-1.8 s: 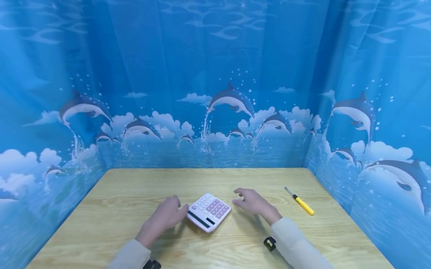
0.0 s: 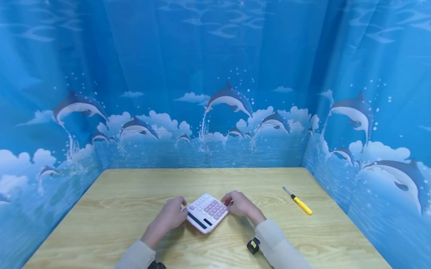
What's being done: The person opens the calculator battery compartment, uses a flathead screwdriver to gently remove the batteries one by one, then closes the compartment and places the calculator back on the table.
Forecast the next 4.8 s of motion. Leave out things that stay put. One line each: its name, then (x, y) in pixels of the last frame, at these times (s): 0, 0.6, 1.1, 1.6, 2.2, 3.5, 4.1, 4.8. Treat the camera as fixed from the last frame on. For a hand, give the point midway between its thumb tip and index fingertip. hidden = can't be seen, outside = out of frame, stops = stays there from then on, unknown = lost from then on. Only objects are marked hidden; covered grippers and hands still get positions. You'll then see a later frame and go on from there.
left hand: (185, 208) (185, 209) (185, 215) (184, 215) (183, 206) (185, 200) stops

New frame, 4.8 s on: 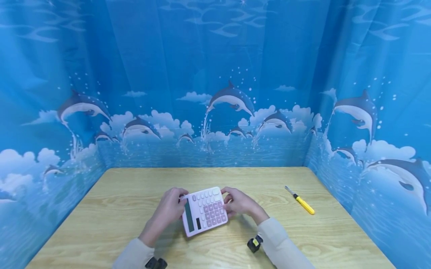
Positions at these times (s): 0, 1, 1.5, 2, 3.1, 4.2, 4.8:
pink and white calculator: (205, 211) (204, 208) (203, 207) (204, 205) (201, 200) stops
left hand: (186, 196) (185, 195) (185, 195) (185, 194) (182, 194) (179, 202) (179, 203)

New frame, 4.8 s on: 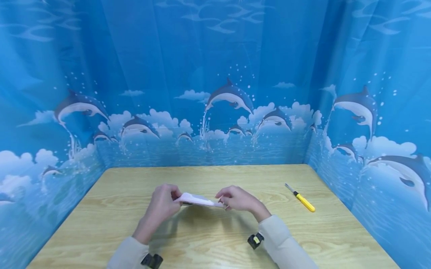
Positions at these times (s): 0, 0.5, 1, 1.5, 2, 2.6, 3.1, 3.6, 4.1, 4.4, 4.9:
pink and white calculator: (199, 201) (203, 205) (204, 206) (206, 207) (205, 207) (204, 209) (204, 211) (203, 212) (205, 211) (207, 211) (209, 210)
left hand: (178, 203) (181, 203) (182, 202) (185, 198) (188, 199) (188, 202) (188, 203) (188, 204) (191, 202) (193, 201) (196, 199)

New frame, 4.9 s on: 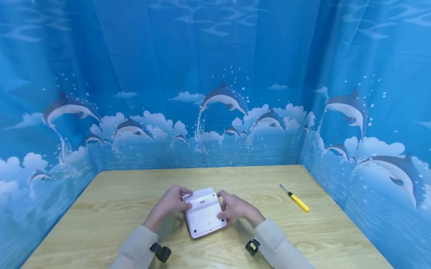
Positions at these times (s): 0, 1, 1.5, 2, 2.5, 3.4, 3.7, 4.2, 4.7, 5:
left hand: (191, 202) (196, 198) (197, 195) (197, 198) (197, 198) (196, 199) (196, 201) (194, 204) stops

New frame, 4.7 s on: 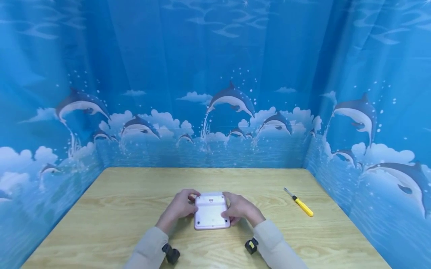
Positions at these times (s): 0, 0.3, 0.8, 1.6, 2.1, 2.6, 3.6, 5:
right hand: (221, 204) (221, 205) (221, 205) (222, 205) (221, 205) (221, 203) (213, 201) (208, 199)

